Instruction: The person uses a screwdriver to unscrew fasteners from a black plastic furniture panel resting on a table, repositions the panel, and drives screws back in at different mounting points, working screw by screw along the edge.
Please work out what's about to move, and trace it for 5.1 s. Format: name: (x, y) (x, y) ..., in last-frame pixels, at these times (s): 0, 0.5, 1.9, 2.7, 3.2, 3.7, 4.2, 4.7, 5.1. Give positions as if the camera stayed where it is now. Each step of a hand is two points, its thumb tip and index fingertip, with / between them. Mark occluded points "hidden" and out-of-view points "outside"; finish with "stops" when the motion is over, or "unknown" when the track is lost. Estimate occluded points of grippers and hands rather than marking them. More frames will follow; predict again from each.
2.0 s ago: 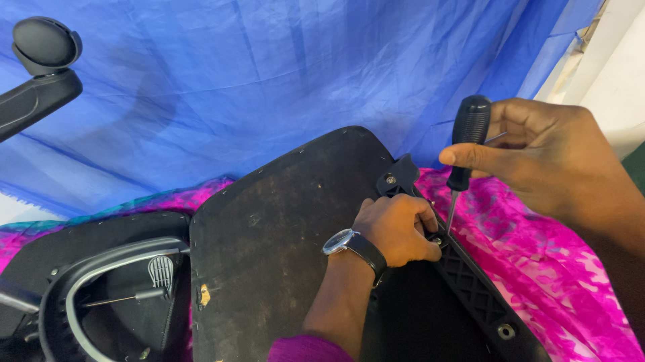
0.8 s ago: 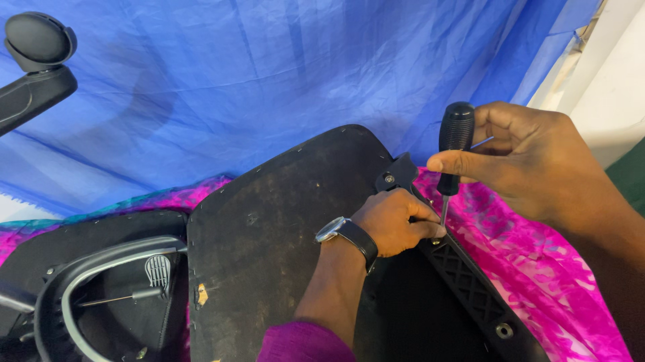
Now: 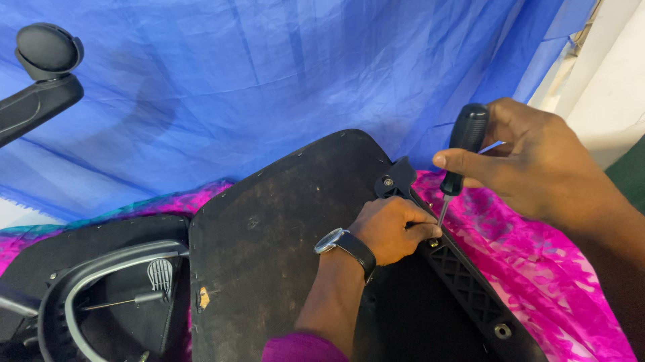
black-handled screwdriver: (457, 172) (460, 172) (449, 178) (448, 179) (448, 179) (437, 177) stops
left hand: (440, 231)/(437, 235) (441, 224)/(448, 219) (464, 205)/(438, 190) (464, 204)/(449, 204) (466, 204)/(446, 203) (453, 200)/(454, 189) (458, 206)/(442, 184) (446, 197)/(450, 188) (446, 200)/(448, 189)
right hand: (441, 159)/(457, 145) (462, 161)/(466, 130) (431, 165)/(427, 134) (432, 160)/(433, 136) (432, 164)/(433, 131) (442, 166)/(433, 136) (443, 163)/(437, 136) (440, 163)/(428, 137) (444, 162)/(430, 140)

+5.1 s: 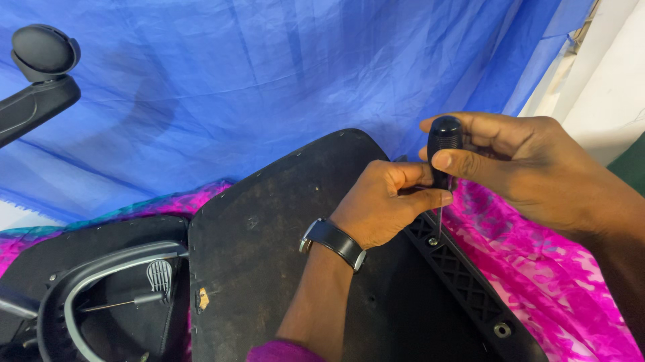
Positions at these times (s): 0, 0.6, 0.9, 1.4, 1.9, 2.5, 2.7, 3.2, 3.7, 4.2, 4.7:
black-handled screwdriver: (442, 175) (442, 174) (443, 172) (442, 173) (441, 178) (443, 175) (450, 173) (452, 172) (465, 177) (470, 169) (499, 183)
left hand: (448, 198)/(450, 188) (449, 195)/(450, 183) (449, 194)/(450, 183) (447, 197)/(447, 187) (447, 198)/(449, 187) (447, 200)/(447, 184) (441, 213)/(446, 198) (436, 250)/(432, 243) (431, 251)/(428, 233) stops
right hand: (446, 160)/(433, 139) (447, 159)/(433, 136) (448, 157)/(435, 134) (448, 158)/(435, 135) (442, 165)/(431, 144) (447, 160)/(435, 142) (451, 156)/(443, 135) (447, 155)/(448, 130) (455, 156)/(485, 139) (466, 141)/(493, 118) (515, 150)/(523, 160)

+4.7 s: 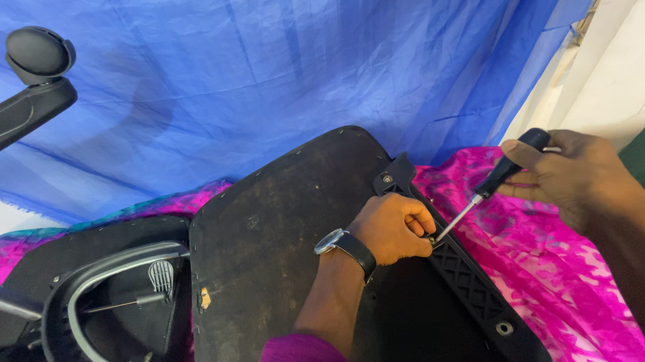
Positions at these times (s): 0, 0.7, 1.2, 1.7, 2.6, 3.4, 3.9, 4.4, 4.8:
black-handled screwdriver: (496, 179) (490, 171) (499, 194) (497, 179) (470, 165) (464, 161) (497, 138) (540, 133) (541, 148)
small metal screw: (430, 240) (432, 242) (431, 241) (428, 240) (409, 234) (401, 234) (416, 210) (457, 194) (461, 212)
left hand: (429, 250)/(431, 231) (429, 251)/(430, 238) (430, 255)/(424, 244) (432, 256)/(420, 240) (416, 250)/(408, 233) (411, 256)/(403, 225) (425, 238)/(414, 205) (459, 234)/(449, 211) (462, 225)/(456, 212)
right hand: (512, 146)/(520, 155) (501, 134)/(518, 134) (521, 162)/(515, 176) (519, 139)/(524, 149) (488, 128)/(499, 131) (485, 119)/(499, 124) (531, 92)/(541, 97) (567, 90)/(598, 89) (567, 117)/(599, 113)

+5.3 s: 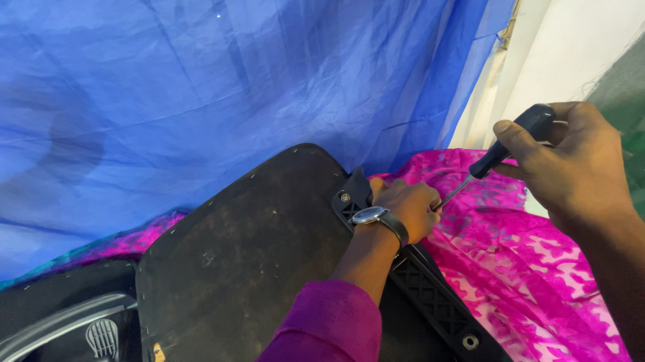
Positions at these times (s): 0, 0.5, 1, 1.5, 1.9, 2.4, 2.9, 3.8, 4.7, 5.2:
black-handled screwdriver: (493, 157) (506, 153) (500, 150) (463, 143) (416, 151) (426, 208) (424, 231) (462, 255) (419, 155) (403, 153)
black chair panel with plastic bracket: (282, 283) (282, 283) (282, 283) (282, 283) (282, 283) (282, 283) (290, 286) (313, 283) stops
left hand: (438, 218)/(435, 216) (446, 215)/(448, 214) (440, 211)/(444, 210) (424, 203)/(425, 202) (397, 224)/(378, 181) (379, 221)/(332, 184) (379, 230)/(344, 187) (406, 246)/(376, 197) stops
right hand: (506, 129)/(537, 120) (519, 125)/(549, 119) (515, 121)/(544, 111) (475, 114)/(498, 109) (410, 129)/(420, 123) (387, 185)/(391, 181) (387, 215)/(394, 220) (417, 228)/(429, 234) (414, 132)/(436, 137) (402, 142)/(418, 140)

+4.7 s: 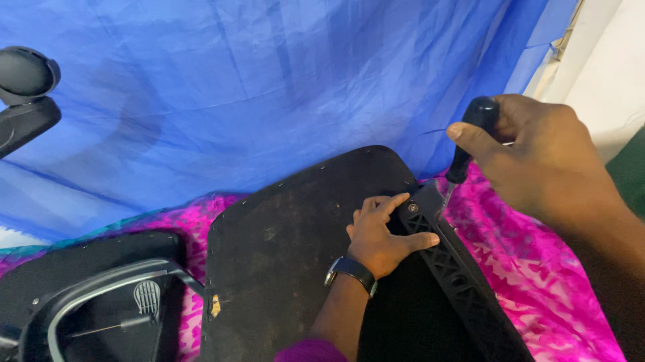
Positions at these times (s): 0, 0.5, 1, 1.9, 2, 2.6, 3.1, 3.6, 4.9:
black-handled screwdriver: (463, 158) (447, 155) (447, 154) (440, 153) (439, 153) (429, 156) (417, 158) (411, 157) (411, 156)
left hand: (437, 246)/(409, 200) (438, 246)/(408, 202) (438, 245)/(408, 200) (436, 246)/(407, 201) (437, 245)/(408, 200) (437, 245)/(407, 200) (436, 245)/(406, 201) (437, 245)/(405, 203) (424, 186)/(408, 156)
right hand: (461, 134)/(482, 142) (447, 143)/(463, 144) (446, 139)/(458, 138) (438, 137)/(455, 140) (436, 137)/(451, 138) (419, 147)/(436, 131) (418, 152)/(405, 124) (395, 149)/(409, 124) (418, 144)/(403, 124)

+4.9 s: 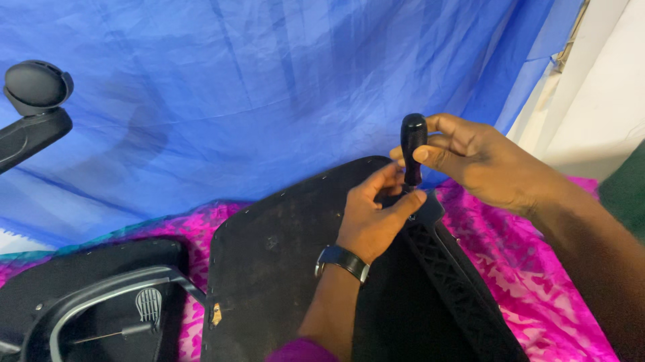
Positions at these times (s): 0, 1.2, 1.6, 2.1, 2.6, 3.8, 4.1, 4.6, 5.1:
black-handled screwdriver: (412, 166) (404, 162) (399, 161) (402, 158) (399, 159) (406, 160) (404, 157) (401, 161) (400, 164)
left hand: (425, 195)/(409, 165) (425, 166)/(400, 164) (400, 177)/(410, 169) (412, 171)/(400, 159) (411, 172)/(401, 170) (414, 178)/(409, 170) (419, 172)/(405, 168) (422, 177)/(399, 182) (407, 181)/(407, 173)
right hand: (419, 155)/(405, 135) (392, 146)/(395, 136) (397, 144)/(384, 131) (377, 137)/(409, 139) (379, 145)/(399, 143) (384, 142)/(408, 133) (387, 137)/(403, 131) (389, 144)/(382, 129) (384, 146)/(374, 125)

